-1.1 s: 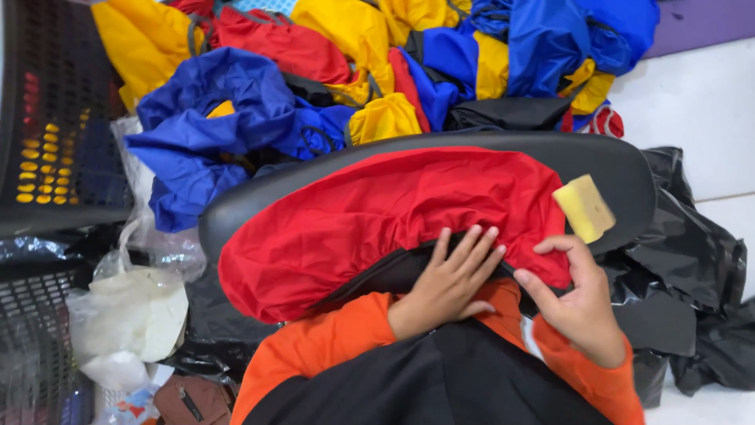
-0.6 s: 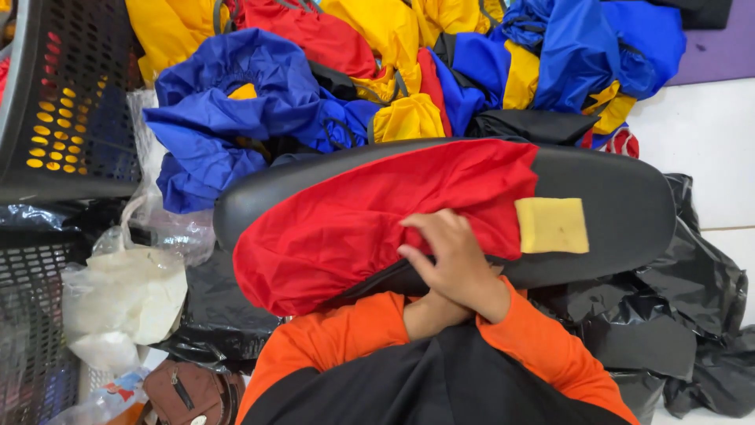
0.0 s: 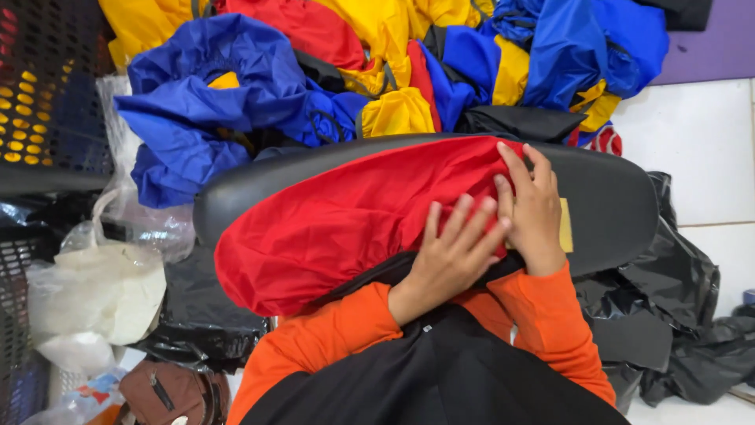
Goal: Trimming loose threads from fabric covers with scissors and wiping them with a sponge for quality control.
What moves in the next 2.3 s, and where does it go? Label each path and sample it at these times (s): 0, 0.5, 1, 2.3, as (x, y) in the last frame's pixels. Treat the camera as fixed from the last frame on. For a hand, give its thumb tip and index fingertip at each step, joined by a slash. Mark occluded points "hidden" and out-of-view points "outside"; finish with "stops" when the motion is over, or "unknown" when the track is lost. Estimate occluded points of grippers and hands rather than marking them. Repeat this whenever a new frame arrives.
red fabric cover: (372, 216) (394, 221) (406, 222) (433, 205)
yellow sponge: (564, 226) (619, 219) (595, 232) (595, 232)
left hand: (499, 258)/(510, 223) (507, 289)/(530, 243) (281, 300)/(199, 247) (399, 228)/(402, 199)
right hand: (502, 177)/(503, 147) (542, 171)/(549, 142) (427, 250)/(443, 198) (446, 272)/(443, 243)

